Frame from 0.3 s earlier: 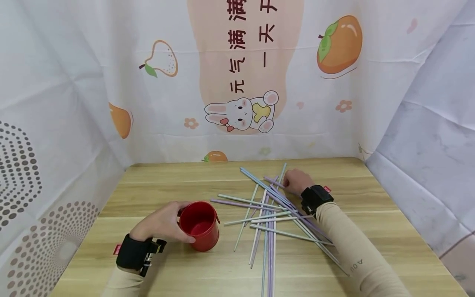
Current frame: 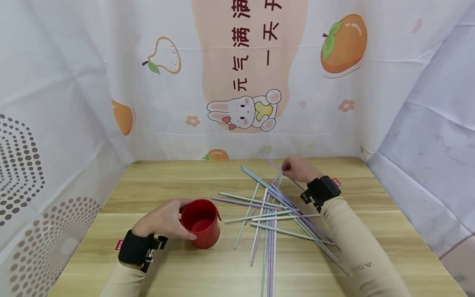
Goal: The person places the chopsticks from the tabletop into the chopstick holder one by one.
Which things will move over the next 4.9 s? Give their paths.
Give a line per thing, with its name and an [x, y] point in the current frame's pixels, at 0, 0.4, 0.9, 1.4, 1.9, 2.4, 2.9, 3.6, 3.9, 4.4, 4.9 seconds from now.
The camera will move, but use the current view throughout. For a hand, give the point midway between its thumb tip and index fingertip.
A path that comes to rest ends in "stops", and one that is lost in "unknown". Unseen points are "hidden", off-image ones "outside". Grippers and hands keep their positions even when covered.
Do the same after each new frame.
purple chopstick: [289, 177] [254, 163] [222, 163] [205, 194] [203, 196] [195, 197] stops
purple chopstick: [300, 212] [300, 212] [300, 212] [300, 212] [300, 212] [300, 212] [300, 212] [296, 210] [279, 188] [232, 160] [208, 182]
right hand: [287, 174] [255, 161] [227, 161] [208, 192] [206, 196] [254, 188] [287, 199] [287, 197] [273, 178] [232, 142] [209, 163]

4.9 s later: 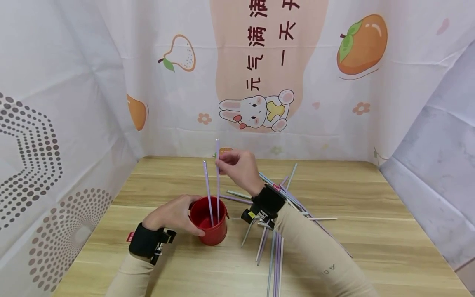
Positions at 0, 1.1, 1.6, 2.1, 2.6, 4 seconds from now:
purple chopstick: [218, 180] [205, 195] stops
pale green chopstick: [249, 197] [249, 197] [258, 199] [256, 196] [229, 167] [207, 194]
right hand: [220, 161] [228, 180] [254, 196] [252, 194] [227, 159] [211, 190]

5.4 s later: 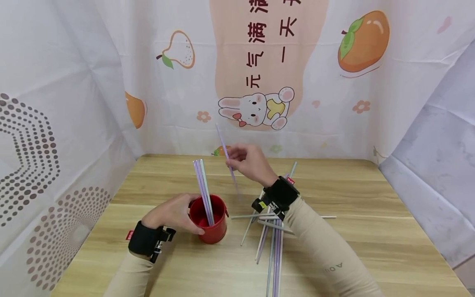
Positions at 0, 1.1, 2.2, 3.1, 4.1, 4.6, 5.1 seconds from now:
purple chopstick: [229, 161] [208, 191] stops
white chopstick: [297, 218] [297, 218] [297, 218] [288, 215] [224, 171] [215, 186] [212, 190]
right hand: [230, 161] [211, 192] [273, 213] [270, 209] [234, 137] [219, 163] [215, 169]

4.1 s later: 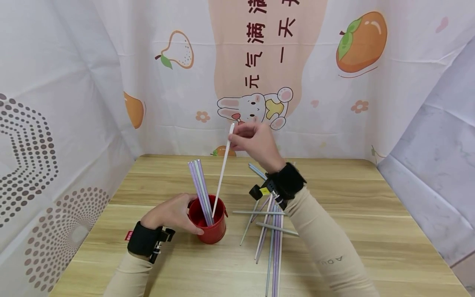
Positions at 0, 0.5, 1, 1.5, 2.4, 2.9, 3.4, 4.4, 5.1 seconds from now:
white chopstick: [223, 171] [214, 186] [212, 190] stops
pale green chopstick: [266, 213] [266, 213] [266, 213] [266, 213] [261, 203] [243, 179] [223, 184] [215, 190] [214, 190]
right hand: [233, 137] [219, 163] [214, 169] [256, 196] [290, 197] [268, 167] [234, 166] [216, 179] [222, 185]

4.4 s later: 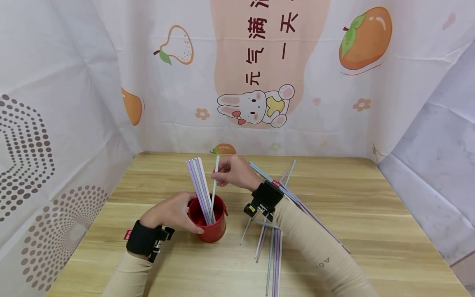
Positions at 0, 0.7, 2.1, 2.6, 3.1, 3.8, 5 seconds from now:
pale green chopstick: [293, 233] [293, 233] [287, 217] [244, 165] [224, 168] [217, 188] [213, 190]
right hand: [216, 178] [222, 184] [275, 204] [250, 143] [233, 145] [222, 174] [265, 186]

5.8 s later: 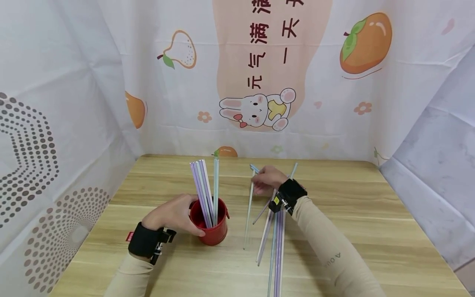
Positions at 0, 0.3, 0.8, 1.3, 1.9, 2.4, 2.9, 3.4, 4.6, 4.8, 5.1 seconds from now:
pale green chopstick: [249, 208] [245, 194] [235, 162] [223, 181] [215, 193] stops
purple chopstick: hidden hidden hidden hidden [310, 215] [310, 215] [310, 215] [313, 217] [279, 170] [253, 163] [233, 163]
right hand: [257, 184] [254, 162] [251, 137] [230, 160] [217, 177] [228, 175] [292, 182] [307, 193] [277, 147] [259, 131] [239, 135]

